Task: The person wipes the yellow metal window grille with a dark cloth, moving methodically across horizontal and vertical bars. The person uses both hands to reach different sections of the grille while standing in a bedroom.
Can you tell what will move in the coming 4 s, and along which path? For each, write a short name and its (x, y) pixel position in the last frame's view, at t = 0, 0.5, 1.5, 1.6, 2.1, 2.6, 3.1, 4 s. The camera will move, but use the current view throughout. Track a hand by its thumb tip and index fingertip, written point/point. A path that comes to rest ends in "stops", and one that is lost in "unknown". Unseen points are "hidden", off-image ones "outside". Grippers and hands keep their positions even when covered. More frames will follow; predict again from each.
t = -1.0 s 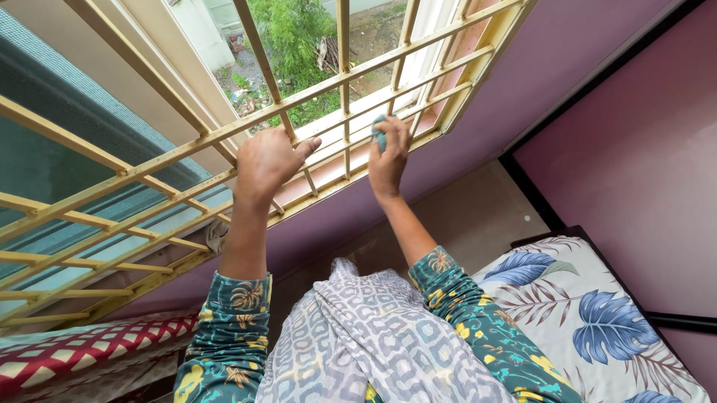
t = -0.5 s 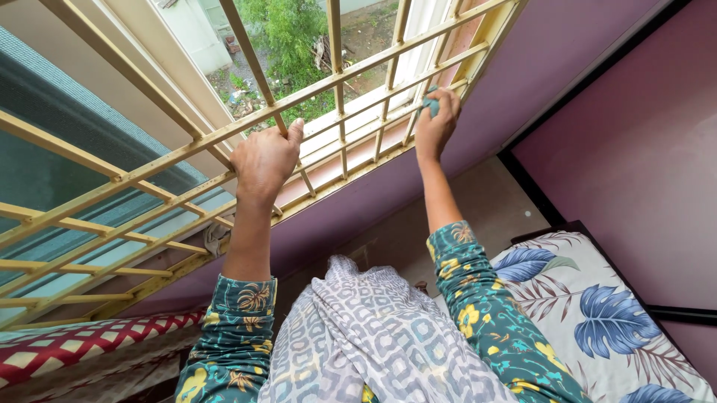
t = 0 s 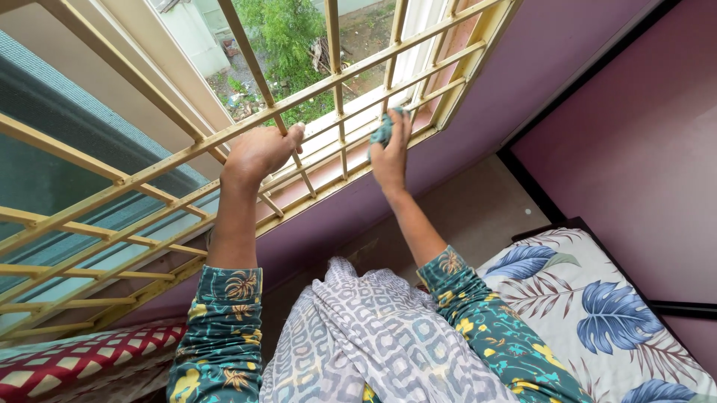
dark teal cloth: (383, 131) (306, 172) (406, 86) (406, 86) (381, 104) (384, 122) (375, 129) outside
right hand: (381, 139)/(392, 107) (307, 181)/(303, 156) (404, 87)/(413, 68) (405, 87)/(415, 66) (376, 103)/(385, 82) (384, 123)/(394, 105) (370, 132)/(381, 114) outside

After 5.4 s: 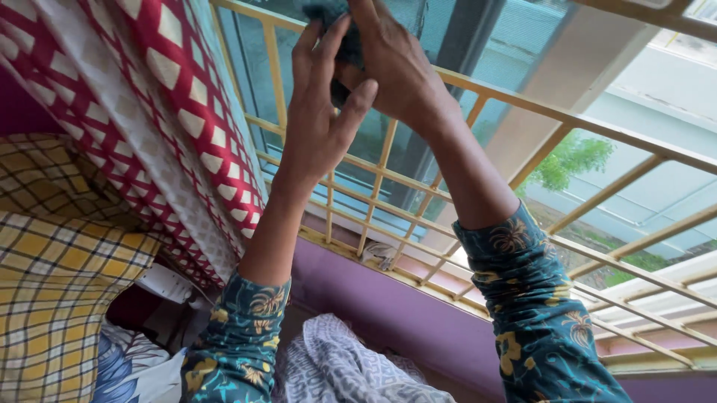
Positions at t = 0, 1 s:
left hand: (367, 86)/(342, 30) outside
right hand: (333, 65)/outside (383, 60)/(408, 31)

